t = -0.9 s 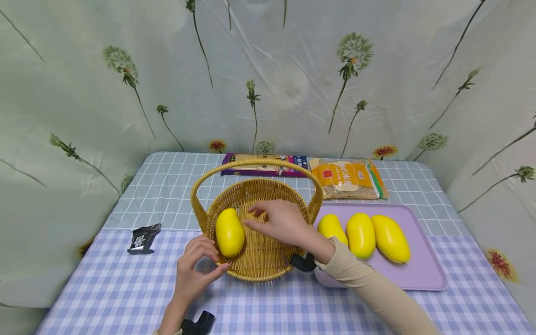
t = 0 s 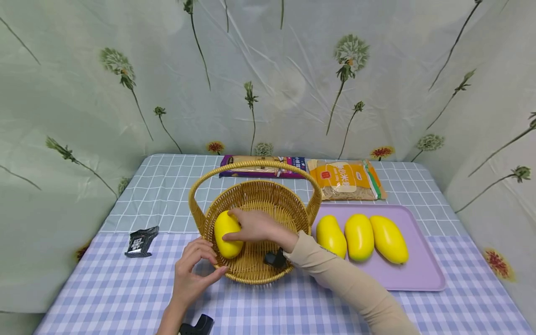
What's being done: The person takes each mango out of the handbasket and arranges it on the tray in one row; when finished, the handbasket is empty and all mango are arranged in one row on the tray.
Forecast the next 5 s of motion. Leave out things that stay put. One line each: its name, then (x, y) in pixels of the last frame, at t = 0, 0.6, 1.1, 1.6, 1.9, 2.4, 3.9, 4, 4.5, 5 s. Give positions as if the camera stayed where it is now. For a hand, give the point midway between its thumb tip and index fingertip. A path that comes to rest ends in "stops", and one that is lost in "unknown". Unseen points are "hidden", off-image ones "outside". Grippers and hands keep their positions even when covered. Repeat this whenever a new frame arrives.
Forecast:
yellow mango: (228, 234) (231, 232) (235, 226) (242, 225) (248, 223) (260, 215) (399, 213) (407, 213) (421, 221) (418, 231)
right hand: (222, 227) (223, 225) (226, 221) (234, 219) (242, 218) (255, 211) (403, 213) (413, 213) (428, 221) (425, 229)

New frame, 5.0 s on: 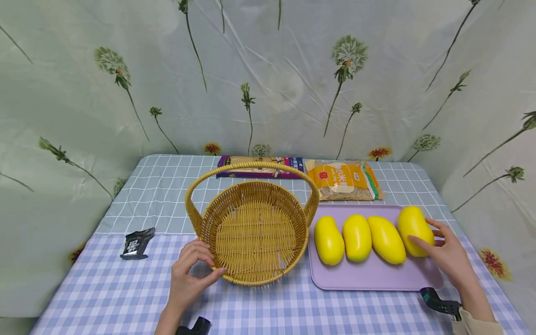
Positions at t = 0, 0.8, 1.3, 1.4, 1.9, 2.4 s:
right hand: (421, 229) (418, 232) (420, 232) (421, 231) (405, 219) (354, 220)

